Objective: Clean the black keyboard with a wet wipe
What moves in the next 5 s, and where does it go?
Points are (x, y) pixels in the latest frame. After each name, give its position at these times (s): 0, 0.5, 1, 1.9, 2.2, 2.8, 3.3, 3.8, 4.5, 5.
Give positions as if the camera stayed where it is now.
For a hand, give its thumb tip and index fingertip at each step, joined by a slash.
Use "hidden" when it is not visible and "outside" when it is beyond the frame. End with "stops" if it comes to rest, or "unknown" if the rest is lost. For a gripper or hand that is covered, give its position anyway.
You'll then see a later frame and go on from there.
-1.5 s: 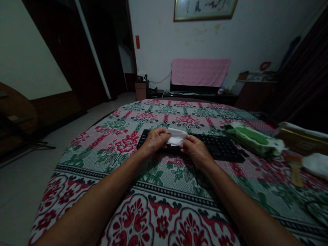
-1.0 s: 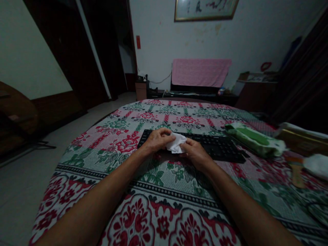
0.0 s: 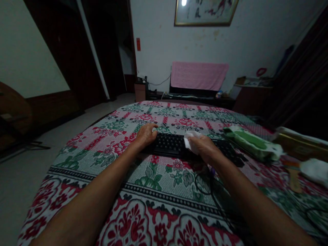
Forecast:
white wet wipe: (190, 139) (175, 141) (175, 139) (173, 139) (171, 137) (165, 133) (166, 133) (174, 133) (167, 139) (171, 138)
black wired keyboard: (188, 148) (188, 149) (188, 148) (187, 149) (186, 148) (187, 148) (188, 149) (187, 150) (188, 156) (189, 156)
left hand: (155, 131)/(157, 127) (154, 133)/(156, 131) (153, 133)/(156, 132) (148, 134)/(154, 132) (148, 135)/(154, 133) (148, 135)/(154, 133) (152, 134)/(157, 132) (152, 136)/(157, 135) (155, 136)/(160, 137) (160, 138)/(163, 139)
right hand: (188, 139)/(187, 140) (180, 141)/(175, 138) (176, 145)/(172, 136) (177, 144)/(174, 143) (175, 139)/(174, 141) (169, 135)/(167, 136) (169, 135)/(166, 135) (179, 135)/(175, 137) (172, 139)/(169, 140) (175, 138)/(171, 139)

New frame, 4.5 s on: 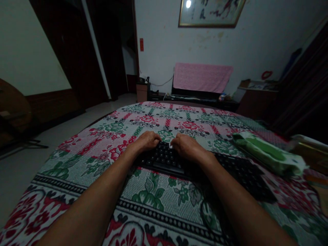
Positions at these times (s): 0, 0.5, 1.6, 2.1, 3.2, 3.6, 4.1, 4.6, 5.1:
white wet wipe: (171, 144) (176, 143) (182, 142) (181, 144) (176, 145) (178, 143) (174, 144) stops
right hand: (176, 145)/(172, 146) (180, 143)/(175, 144) (189, 146)/(182, 144) (187, 146)/(181, 144) (180, 147)/(176, 145) (184, 147)/(178, 144) (180, 145)/(175, 145) (181, 146)/(175, 144) (177, 145)/(172, 145)

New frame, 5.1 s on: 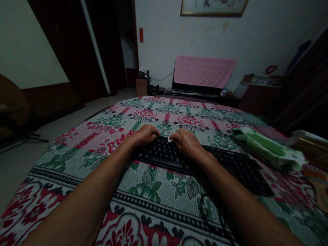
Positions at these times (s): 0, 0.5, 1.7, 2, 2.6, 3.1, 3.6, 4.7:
white wet wipe: (170, 139) (169, 137) (154, 135) (155, 135) (156, 135) (165, 137) (170, 137) (173, 139)
left hand: (155, 137)/(161, 137) (145, 134)/(152, 134) (145, 134)/(150, 134) (146, 134)/(150, 134) (146, 134)/(149, 135) (146, 135)/(150, 135) (148, 135)/(153, 135) (149, 134)/(155, 133)
right hand: (176, 140)/(170, 140) (173, 139)/(169, 137) (159, 135)/(156, 135) (160, 135)/(158, 135) (159, 135)/(157, 136) (170, 140)/(166, 139) (175, 139)/(169, 137) (179, 141)/(173, 139)

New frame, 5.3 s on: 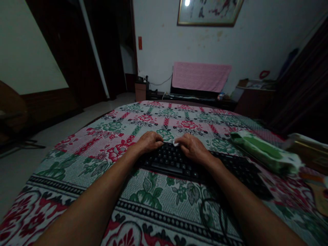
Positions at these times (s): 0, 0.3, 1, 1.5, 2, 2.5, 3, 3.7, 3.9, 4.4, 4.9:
white wet wipe: (176, 143) (177, 145) (181, 142) (175, 145) (179, 145) (183, 145) (182, 145) (183, 148) (181, 146) (177, 146) (192, 140)
right hand: (182, 145)/(176, 143) (182, 146)/(177, 146) (186, 144)/(180, 143) (182, 146)/(175, 146) (186, 147)/(179, 145) (189, 147)/(182, 146) (187, 146)/(181, 144) (187, 148)/(182, 148) (186, 148)/(181, 146) (182, 148)/(176, 146) (197, 141)/(193, 138)

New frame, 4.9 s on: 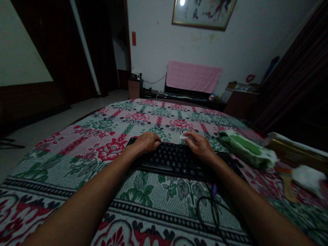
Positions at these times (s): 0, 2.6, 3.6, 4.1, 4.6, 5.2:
white wet wipe: (183, 138) (179, 146) (183, 143) stops
black wired keyboard: (182, 160) (183, 160) (183, 160) (183, 161) (181, 160) (176, 161)
right hand: (187, 139)/(184, 136) (183, 146)/(179, 145) (188, 145)/(183, 145) (188, 146)/(183, 145) (190, 148)/(184, 147) (191, 146)/(184, 145)

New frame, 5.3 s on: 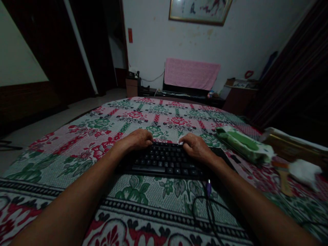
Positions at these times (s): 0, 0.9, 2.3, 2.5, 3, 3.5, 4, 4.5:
white wet wipe: (181, 142) (179, 145) (184, 142) (185, 144) (183, 145) (187, 145) stops
left hand: (150, 143)/(152, 144) (159, 144)/(162, 144) stops
right hand: (186, 144)/(180, 143) (185, 145)/(179, 145) (189, 145)/(183, 144) (189, 146)/(184, 146) (188, 147)/(184, 147) (191, 147)/(186, 147) (191, 147)/(186, 147) (194, 147)/(188, 146)

